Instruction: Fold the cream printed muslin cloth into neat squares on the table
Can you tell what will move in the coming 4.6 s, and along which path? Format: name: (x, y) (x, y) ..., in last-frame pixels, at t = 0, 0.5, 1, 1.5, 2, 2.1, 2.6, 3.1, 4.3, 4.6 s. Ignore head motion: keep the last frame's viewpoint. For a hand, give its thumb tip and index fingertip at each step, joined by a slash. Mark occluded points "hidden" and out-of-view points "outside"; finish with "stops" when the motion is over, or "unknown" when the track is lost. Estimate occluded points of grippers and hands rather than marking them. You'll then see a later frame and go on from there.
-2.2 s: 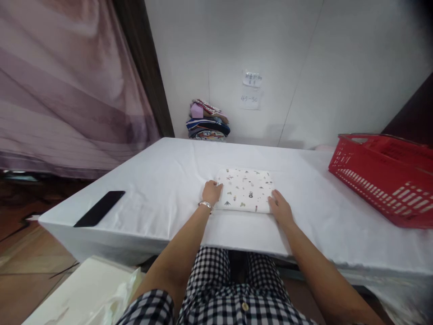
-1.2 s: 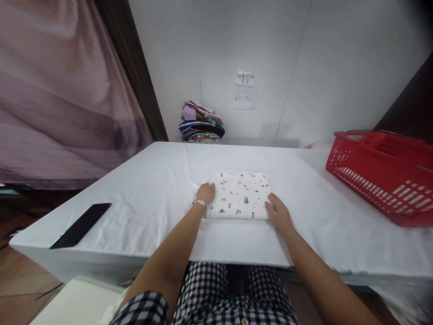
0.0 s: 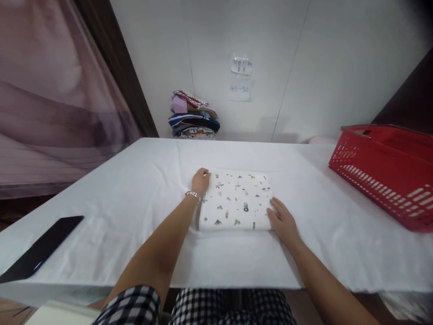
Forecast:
left hand: (208, 175)/(209, 175) (208, 175)/(207, 175) (231, 195)/(226, 184) (231, 194)/(225, 183) (231, 194)/(226, 184) (230, 194)/(226, 185) (206, 226)/(221, 209) (204, 217)/(210, 205) (210, 196)/(201, 188) (208, 196)/(199, 188)
right hand: (269, 209)/(269, 200) (269, 209)/(269, 200) (268, 210)/(267, 200) (234, 189)/(233, 182) (256, 184)/(259, 175) (258, 187)/(260, 179) (263, 197)/(262, 188) (276, 220)/(260, 207) (262, 200)/(263, 186) (269, 196)/(268, 189)

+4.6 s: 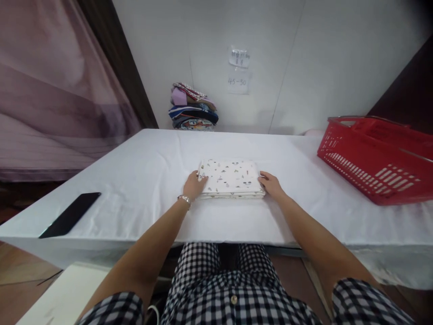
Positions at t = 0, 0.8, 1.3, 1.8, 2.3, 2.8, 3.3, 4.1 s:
left hand: (206, 177)/(199, 171) (213, 194)/(217, 189) (215, 194)/(217, 192) (214, 192)/(218, 191) (209, 192)/(212, 193) (215, 183)/(215, 177) (214, 187)/(212, 178) (217, 179)/(211, 172)
right hand: (260, 177)/(259, 172) (256, 193)/(252, 188) (255, 194)/(252, 193) (252, 194)/(251, 194) (252, 194)/(248, 193) (251, 195)/(248, 195) (224, 186)/(224, 176) (239, 172)/(243, 165)

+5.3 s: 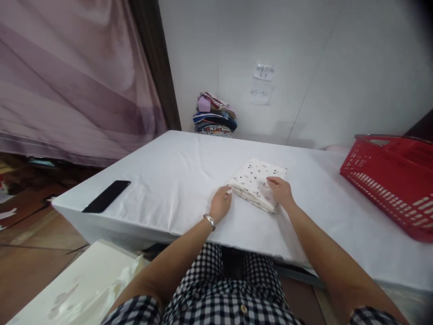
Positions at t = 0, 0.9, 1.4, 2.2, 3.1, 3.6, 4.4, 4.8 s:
left hand: (231, 196)/(234, 189) (232, 187)/(239, 185) (235, 187)/(238, 185) (245, 192)/(247, 195) (244, 192)/(248, 192) (256, 197)/(257, 198) (255, 196)/(256, 198) (235, 188)/(237, 188)
right hand: (270, 181)/(267, 179) (264, 200)/(261, 199) (266, 199)/(261, 198) (265, 198)/(261, 195) (264, 201)/(258, 195) (266, 200)/(260, 194) stops

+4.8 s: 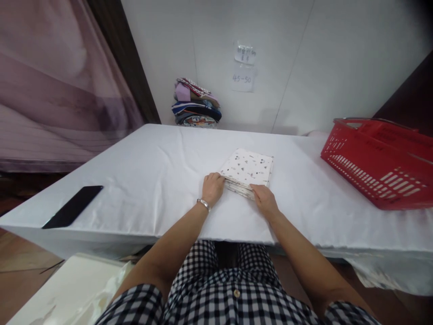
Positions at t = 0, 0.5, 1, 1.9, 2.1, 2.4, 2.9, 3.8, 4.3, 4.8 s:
left hand: (223, 181)/(225, 182) (219, 179)/(221, 181) (218, 179)/(221, 181) (217, 186)/(226, 178) (220, 188)/(227, 182) (237, 194)/(237, 192) (247, 192)/(247, 184) (254, 192)/(251, 178) (260, 194)/(258, 180) (246, 178)/(243, 169)
right hand: (256, 191)/(248, 185) (253, 193)/(247, 186) (255, 191)/(248, 185) (253, 199)/(246, 191) (260, 197)/(251, 191) (273, 201)/(263, 195) (265, 170)/(266, 172) (262, 163)/(264, 166) (248, 166)/(248, 157) (243, 168)/(246, 162)

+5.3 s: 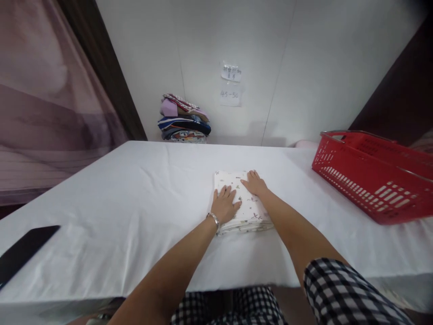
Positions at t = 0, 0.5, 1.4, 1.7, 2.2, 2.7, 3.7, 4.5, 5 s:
cream printed muslin cloth: (240, 200) (241, 199) (230, 201) (227, 197) (227, 201) stops
left hand: (240, 202)/(237, 191) (242, 204)/(240, 197) (209, 220)/(217, 207) (231, 236)/(236, 222) (196, 213)/(196, 207) (194, 209)/(191, 207) (190, 223)/(191, 219) (192, 218)/(191, 216) (190, 219)/(190, 213)
right hand: (242, 180)/(247, 174) (258, 205)/(260, 193) (249, 218)/(242, 212) (261, 189)/(261, 183) (259, 210)/(258, 205) (244, 217)/(240, 208) (198, 216)/(196, 218) (200, 222)/(196, 223) (246, 213)/(245, 218)

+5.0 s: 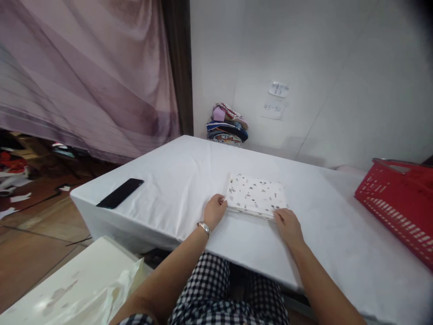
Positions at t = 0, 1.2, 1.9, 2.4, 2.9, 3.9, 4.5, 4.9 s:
cream printed muslin cloth: (256, 196) (255, 197) (255, 196) (255, 196) (263, 197) (269, 197) stops
left hand: (224, 201)/(225, 198) (250, 187)/(246, 182) (243, 181)/(235, 174) (234, 182)/(231, 183) (242, 197)/(239, 196) (234, 192)/(237, 185) stops
right hand: (273, 211)/(271, 216) (263, 189)/(267, 184) (268, 186)/(276, 183) (278, 200)/(282, 194) (299, 202)/(298, 196) (262, 227)/(259, 216) (265, 222)/(261, 215) (269, 221)/(265, 213)

